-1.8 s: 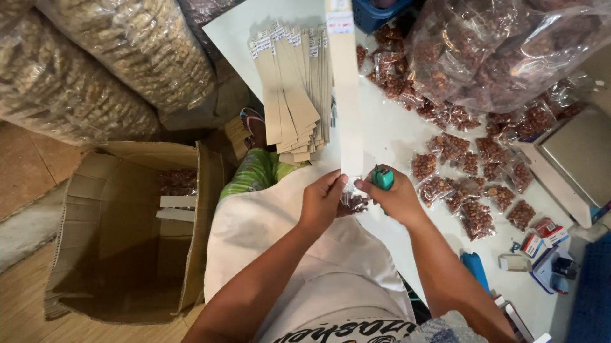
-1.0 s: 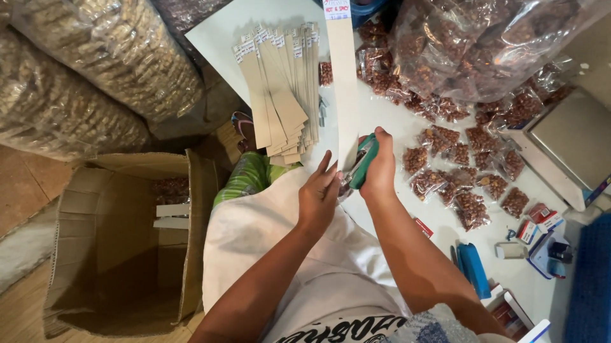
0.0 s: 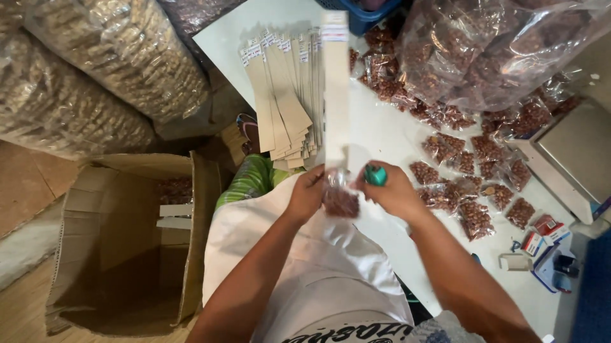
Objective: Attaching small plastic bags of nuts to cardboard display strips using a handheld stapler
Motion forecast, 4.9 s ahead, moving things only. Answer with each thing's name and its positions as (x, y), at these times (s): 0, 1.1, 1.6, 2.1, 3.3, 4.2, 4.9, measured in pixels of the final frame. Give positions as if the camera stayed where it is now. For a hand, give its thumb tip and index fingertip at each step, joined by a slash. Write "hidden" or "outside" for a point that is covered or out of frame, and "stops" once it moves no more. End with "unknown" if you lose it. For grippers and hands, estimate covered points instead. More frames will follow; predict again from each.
green handheld stapler: (375, 175) (406, 164) (410, 193) (385, 179) (380, 160) (376, 151) (356, 150)
labeled cardboard display strip: (336, 103) (369, 106) (336, 117) (311, 122) (354, 106) (336, 97) (367, 106)
small plastic bag of nuts: (339, 207) (342, 211) (332, 207) (320, 201) hidden hidden hidden
small plastic bag of nuts: (341, 195) (344, 203) (333, 198) (320, 192) hidden hidden hidden
small plastic bag of nuts: (432, 196) (432, 196) (432, 196) (432, 196) (347, 191) (344, 187) hidden
left hand: (329, 175)/(334, 168) (336, 188)/(338, 184) (332, 182)/(330, 172) (311, 177)/(311, 169) (343, 176)/(347, 169) (330, 177)/(334, 160) (335, 183)/(327, 156)
right hand: (357, 188)/(359, 185) (383, 160)/(385, 164) (392, 207)/(391, 201) (379, 191)/(373, 176) (363, 169)/(363, 155) (351, 166)/(357, 165) (373, 123)/(347, 146)

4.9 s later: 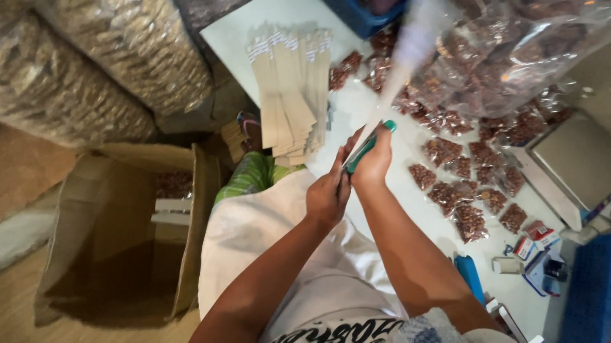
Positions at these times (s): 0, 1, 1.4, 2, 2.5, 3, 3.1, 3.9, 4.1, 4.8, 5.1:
green handheld stapler: (368, 148) (374, 166) (376, 154) (454, 160) (405, 174) (374, 161) (374, 160) (359, 150) (369, 152) (423, 169) (375, 165)
labeled cardboard display strip: (382, 105) (344, 136) (359, 123) (347, 180) (338, 150) (346, 143) (347, 142) (349, 138) (368, 137) (332, 164) (348, 159)
small plastic bag of nuts: hidden (336, 224) (336, 237) (335, 257) (326, 237) (329, 233) (330, 231) hidden hidden (327, 251) (327, 248)
small plastic bag of nuts: hidden (338, 216) (338, 228) (338, 246) (328, 227) (332, 225) (333, 224) hidden hidden (328, 242) (330, 240)
small plastic bag of nuts: hidden (340, 209) (341, 218) (342, 234) (331, 217) (336, 215) (337, 214) hidden hidden (330, 231) (333, 230)
small plastic bag of nuts: (436, 151) (343, 197) (351, 190) (350, 215) (335, 201) (339, 206) (339, 205) hidden hidden (333, 219) (337, 221)
small plastic bag of nuts: (451, 150) (451, 150) (451, 150) (457, 150) (368, 204) (345, 191) (345, 190) (349, 186) (345, 189) (334, 200) (339, 211)
small plastic bag of nuts: (422, 176) (422, 176) (422, 176) (422, 176) (422, 176) (422, 176) (422, 176) (422, 176) (422, 176) (397, 190) (342, 198)
left hand: (343, 179)/(338, 152) (337, 170)/(344, 170) (346, 176)/(347, 155) (340, 195)/(343, 195) (336, 178)/(334, 168) (342, 175)/(340, 162) (336, 173)/(336, 161) (338, 174)/(337, 151) (350, 180)/(349, 154) (334, 181)/(328, 175) (325, 171)/(332, 165)
right hand: (386, 122)/(359, 143) (353, 177)/(360, 174) (384, 127)/(370, 142) (454, 180)/(459, 162) (389, 189)/(391, 186) (355, 170)/(359, 169) (355, 171)/(360, 169) (370, 114)/(364, 127) (384, 125)/(367, 140) (411, 188)/(412, 182) (350, 182)/(359, 172)

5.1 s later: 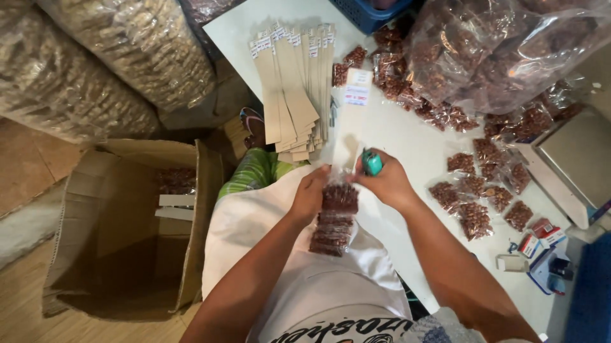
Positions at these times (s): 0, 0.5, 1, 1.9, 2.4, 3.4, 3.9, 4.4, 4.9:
green handheld stapler: (371, 163) (382, 148) (361, 156) (430, 158) (373, 152) (411, 161) (438, 191) (381, 147) (371, 144)
labeled cardboard display strip: (345, 157) (346, 155) (359, 156) (325, 169) (345, 160) (324, 162) (329, 171) (345, 166) (353, 170)
small plastic bag of nuts: (460, 163) (460, 163) (460, 163) (422, 169) (345, 187) (334, 176) (334, 184) (343, 192) (341, 190)
small plastic bag of nuts: (444, 195) (444, 195) (444, 195) (444, 195) (444, 195) (444, 195) (419, 191) (348, 177) (364, 178)
left hand: (322, 170)/(329, 164) (335, 176)/(338, 164) (339, 182)/(345, 160) (326, 171)/(319, 167) (338, 168)/(339, 159) (325, 159)/(321, 156) (333, 163)/(323, 156) (341, 159)/(340, 154) (345, 165)/(350, 146)
right hand: (347, 181)/(356, 171) (358, 158)/(364, 156) (377, 124)/(362, 140) (415, 171)/(420, 168) (346, 165)/(361, 160) (396, 168)/(405, 161) (419, 204)/(421, 199) (352, 159)/(364, 149) (393, 111)/(373, 119)

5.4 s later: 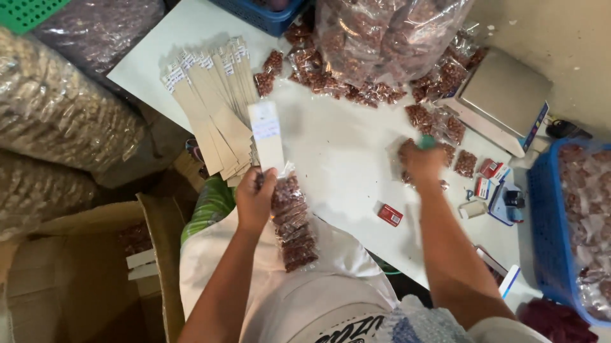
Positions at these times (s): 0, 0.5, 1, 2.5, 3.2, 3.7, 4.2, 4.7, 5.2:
green handheld stapler: (426, 143) (354, 156) (316, 142) (352, 161) (327, 126) (307, 140) (387, 127) (422, 142) (412, 148)
labeled cardboard display strip: (280, 183) (283, 177) (284, 178) (284, 180) (278, 189) (277, 198) (23, 329) (138, 303) (145, 294)
small plastic bag of nuts: (410, 175) (323, 189) (283, 180) (282, 180) (273, 200) hidden hidden hidden hidden
small plastic bag of nuts: (428, 190) (428, 190) (428, 190) (314, 193) (281, 181) (286, 200) outside hidden hidden
left hand: (273, 173)/(271, 180) (275, 162)/(273, 155) (276, 160)/(278, 153) (284, 157)/(278, 144) (272, 157)/(275, 142) (292, 181)/(281, 156) (3, 338)/outside (171, 287)/(174, 272) (220, 154)/(212, 158)
right hand: (400, 143)/(413, 151) (334, 167)/(333, 161) (292, 154)/(302, 152) (332, 176)/(335, 174) (315, 108)/(312, 115) (310, 105)/(312, 122) (391, 107)/(389, 109) (409, 117)/(415, 134) (411, 164)/(420, 130)

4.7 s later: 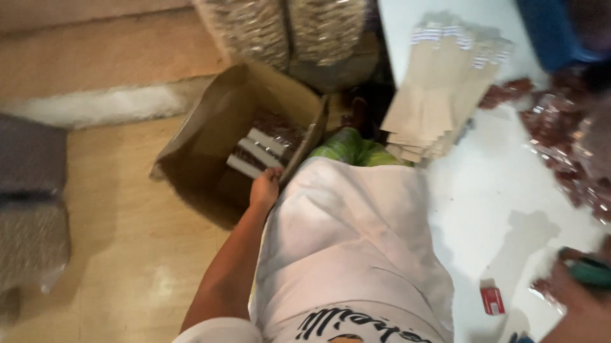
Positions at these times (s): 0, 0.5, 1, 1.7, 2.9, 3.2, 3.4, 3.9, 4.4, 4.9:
green handheld stapler: (590, 272) (561, 266) (562, 273) (508, 232) (497, 191) (507, 195) (558, 231) (515, 218) (543, 194) (501, 189)
labeled cardboard display strip: (408, 81) (408, 81) (396, 89) (481, 106) (550, 120) (575, 137) (512, 112) (493, 113) (538, 113) outside
small plastic bag of nuts: (556, 260) (548, 258) (470, 234) stops
small plastic bag of nuts: outside outside outside (514, 234) (493, 218) (487, 214) (465, 211) (438, 205) hidden hidden
small plastic bag of nuts: hidden hidden (559, 249) (574, 252) stops
small plastic bag of nuts: hidden hidden (585, 223) (585, 223) (585, 223) (585, 223) (569, 219) (459, 217) (479, 202) (489, 213)
left hand: (273, 179)/(281, 171) (390, 121)/(378, 119) (374, 118)/(376, 122) (422, 184)/(421, 180) (480, 195)/(487, 181) (471, 195)/(471, 186) (448, 178)/(457, 174) (434, 183)/(438, 180) (468, 184)/(473, 170) (476, 196)/(490, 176)
right hand: (603, 240)/(589, 259) (545, 277)/(589, 260) (542, 269)/(543, 269) (484, 246)/(485, 236) (544, 168)/(511, 172) (513, 175)/(498, 184) (548, 238)/(569, 226) (480, 216)/(487, 218) (547, 169)/(535, 178) (546, 163)/(518, 165)

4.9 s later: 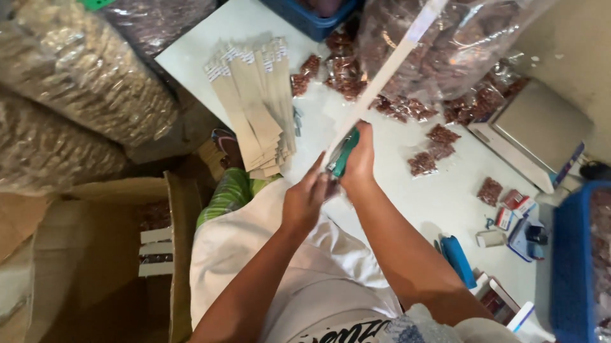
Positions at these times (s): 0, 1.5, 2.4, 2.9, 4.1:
green handheld stapler: (344, 152) (344, 155) (434, 144) (360, 175) (461, 153)
labeled cardboard display strip: (377, 84) (301, 96) (298, 167) (300, 147) (316, 171)
small plastic bag of nuts: hidden hidden (308, 243) (312, 230) (326, 256)
small plastic bag of nuts: (422, 163) (315, 187) (308, 222) (306, 211) (328, 235)
small plastic bag of nuts: (329, 189) hidden (309, 234) (309, 221) (329, 245)
small plastic bag of nuts: (440, 150) (440, 150) (376, 182) (330, 205) (327, 221)
small plastic bag of nuts: (442, 135) (442, 135) (442, 135) (442, 135) (439, 149)
left hand: (323, 176)/(325, 152) (301, 168)/(307, 166) (300, 202)/(295, 197) (305, 188)/(305, 180) (313, 192)/(310, 189)
right hand: (353, 116)/(342, 126) (321, 166)/(330, 164) (428, 149)/(443, 138) (341, 186)/(347, 185) (443, 148)/(450, 152)

